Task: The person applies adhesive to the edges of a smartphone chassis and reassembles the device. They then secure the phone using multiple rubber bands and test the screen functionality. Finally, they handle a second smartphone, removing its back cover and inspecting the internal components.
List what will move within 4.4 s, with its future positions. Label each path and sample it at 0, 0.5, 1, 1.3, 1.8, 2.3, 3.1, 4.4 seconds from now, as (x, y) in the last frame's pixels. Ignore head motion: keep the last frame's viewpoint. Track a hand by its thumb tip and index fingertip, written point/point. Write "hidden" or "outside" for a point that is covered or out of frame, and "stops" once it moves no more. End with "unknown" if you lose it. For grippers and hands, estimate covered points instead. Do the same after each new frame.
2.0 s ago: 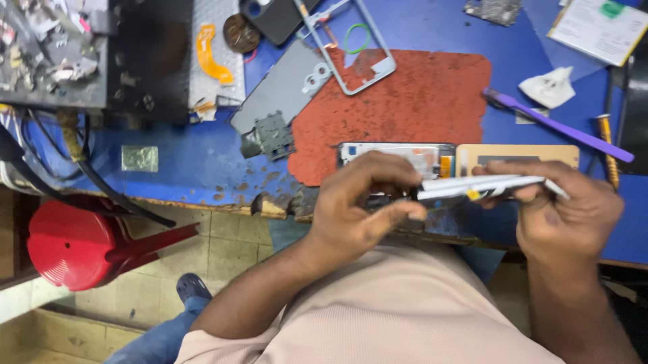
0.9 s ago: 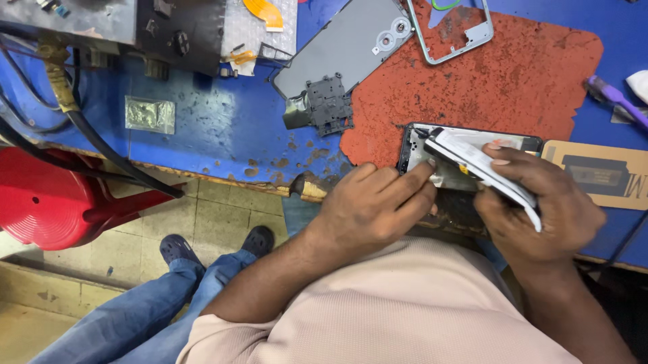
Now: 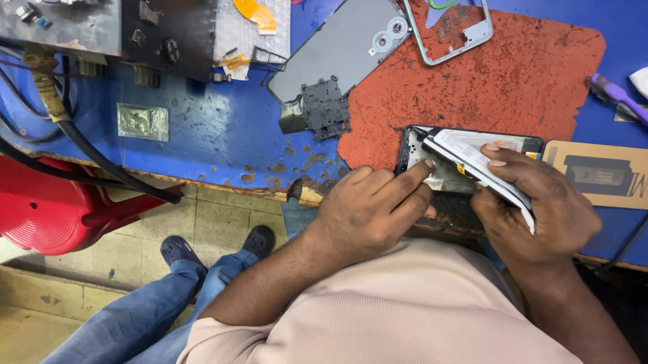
white and black glue tube: (478, 169) (482, 169) (479, 168) (479, 168) (485, 169) (490, 168) (507, 169) (560, 178)
left hand: (435, 211)/(420, 192) (432, 210)/(418, 192) (436, 210)/(420, 192) (434, 208)/(420, 191) (433, 210)/(418, 193) (430, 208)/(415, 191) (429, 205)/(412, 189) (426, 199)/(412, 187)
right hand: (481, 171)/(500, 161) (490, 175)/(509, 165) (480, 178)/(504, 164) (477, 180)/(503, 165) (483, 179)/(511, 166) (494, 178)/(515, 167) (519, 171)/(537, 169) (582, 183)/(598, 185)

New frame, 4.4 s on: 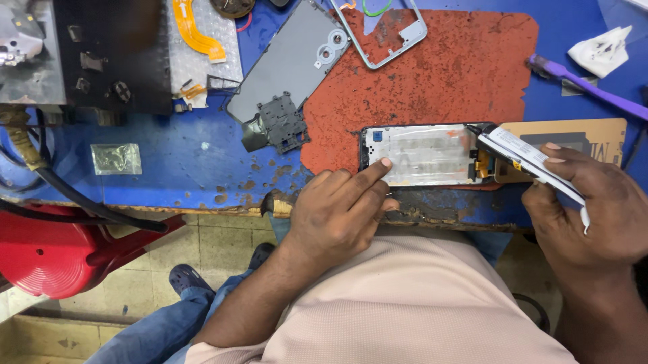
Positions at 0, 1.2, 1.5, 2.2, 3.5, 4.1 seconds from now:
white and black glue tube: (529, 165) (575, 167) (442, 161) (432, 159) (433, 172) (434, 179)
left hand: (395, 201)/(381, 190) (393, 203)/(385, 189) (326, 194)/(344, 170) (362, 195)/(344, 168) stops
right hand: (551, 167)/(565, 168) (566, 174)/(586, 167) (452, 170)/(457, 150) (445, 165)/(448, 149) (447, 178)/(451, 163) (445, 183)/(452, 167)

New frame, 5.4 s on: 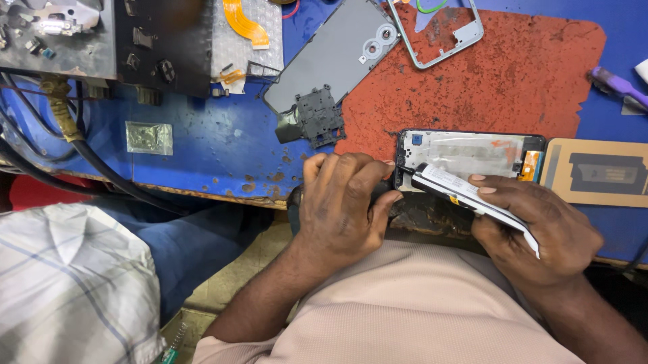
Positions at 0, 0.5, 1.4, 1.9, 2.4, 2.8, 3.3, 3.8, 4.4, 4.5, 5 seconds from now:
white and black glue tube: (472, 198) (471, 204) (474, 216) (489, 204) (504, 195) (520, 195) (535, 195) (553, 200) (578, 205) (582, 206) (580, 222)
left hand: (397, 195)/(386, 165) (397, 195)/(389, 164) (392, 193)/(387, 154) (394, 195)/(388, 157) (385, 194)/(389, 159) (388, 195)/(410, 170) (385, 198)/(415, 173) (378, 197)/(411, 171) (377, 198)/(410, 171) (376, 202)/(408, 172) (368, 205)/(400, 175)
right hand: (476, 203)/(491, 187) (477, 208)/(489, 191) (475, 224)/(486, 204) (501, 222)/(500, 188) (515, 209)/(502, 178) (529, 206)/(513, 179) (549, 212)/(524, 182) (555, 211)/(538, 189) (586, 210)/(568, 194) (596, 212)/(575, 195) (593, 239)/(569, 208)

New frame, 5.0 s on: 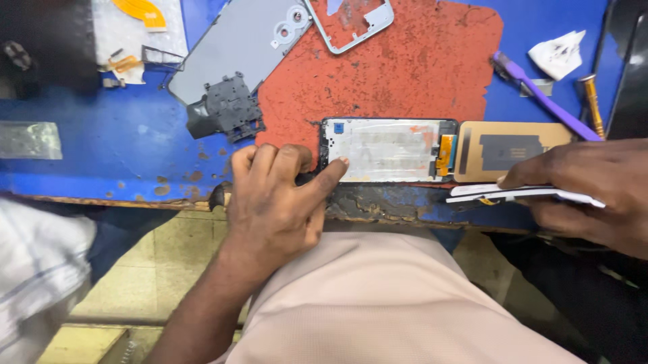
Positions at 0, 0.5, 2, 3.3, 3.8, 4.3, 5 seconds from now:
white and black glue tube: (518, 194) hidden outside (548, 160) (515, 162) (512, 166) (509, 171)
phone display panel with tan backing: (512, 150) (512, 150) (528, 153) (413, 146) (407, 148) (406, 147) (406, 141)
left hand: (316, 198)/(343, 164) (257, 166)/(266, 161) (493, 173)/(560, 112) (444, 199)/(415, 84) (431, 202)/(404, 96) (433, 201)/(404, 95) (428, 197)/(406, 96)
right hand: (531, 209)/(509, 181) (582, 147)/(586, 126) outside (550, 161)/(581, 164) (514, 163)/(547, 159) (517, 164)/(542, 161) (520, 183)/(535, 167)

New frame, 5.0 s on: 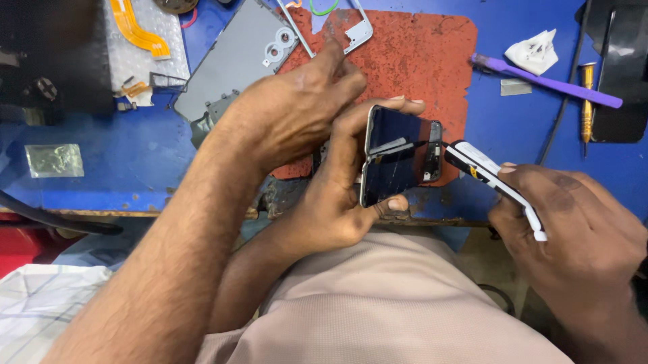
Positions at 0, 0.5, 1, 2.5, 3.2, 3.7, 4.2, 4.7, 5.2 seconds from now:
white and black glue tube: (493, 179) (487, 193) (497, 204) (494, 195) (490, 192) (499, 188) stops
left hand: (414, 207)/(387, 115) (408, 202)/(380, 112) (410, 202)/(382, 111) (403, 206)/(372, 110) (411, 210)/(390, 116) (404, 198)/(371, 102) (407, 199)/(372, 103) (407, 199)/(373, 103) (407, 200)/(378, 105)
right hand: (506, 190)/(515, 174) (496, 206)/(505, 180) (503, 220)/(511, 190) (494, 204)/(494, 192) (462, 177)/(465, 163) (497, 199)/(507, 179) (498, 206)/(509, 184) (499, 201)/(508, 180) (506, 198)/(504, 186)

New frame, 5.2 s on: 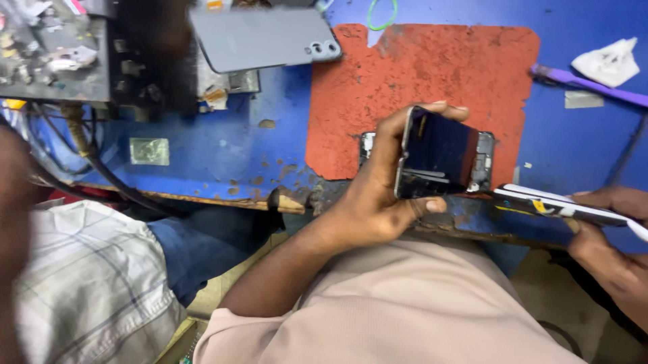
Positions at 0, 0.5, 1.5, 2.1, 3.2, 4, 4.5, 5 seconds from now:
white and black glue tube: (565, 208) (572, 206) (576, 208) (588, 196) (593, 136) (562, 95) stops
right hand: (568, 216)/(567, 203) (573, 223)/(577, 206) (572, 222)/(583, 202) (583, 205)/(590, 190) (594, 148)/(611, 140) (523, 164)/(496, 134) (505, 231)/(488, 188) (525, 215)/(499, 196)

